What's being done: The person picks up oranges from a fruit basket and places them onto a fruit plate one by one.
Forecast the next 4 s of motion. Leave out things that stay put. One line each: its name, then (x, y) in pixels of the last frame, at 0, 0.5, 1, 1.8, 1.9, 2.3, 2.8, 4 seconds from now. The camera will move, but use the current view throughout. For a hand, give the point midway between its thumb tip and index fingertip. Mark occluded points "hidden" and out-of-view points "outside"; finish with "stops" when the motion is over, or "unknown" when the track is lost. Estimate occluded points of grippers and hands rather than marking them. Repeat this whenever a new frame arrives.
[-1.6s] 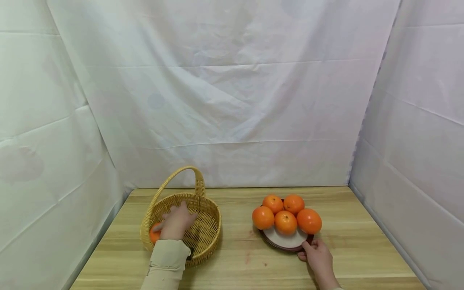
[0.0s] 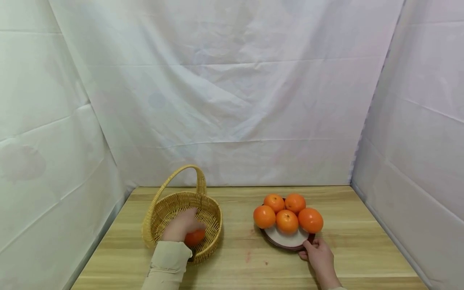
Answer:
orange: (194, 236) (200, 237) (203, 231) (219, 215) (223, 215) (235, 219) (261, 232) (280, 236)
left hand: (200, 221) (208, 235) (210, 226) (224, 215) (227, 215) (241, 221) (268, 232) (287, 241)

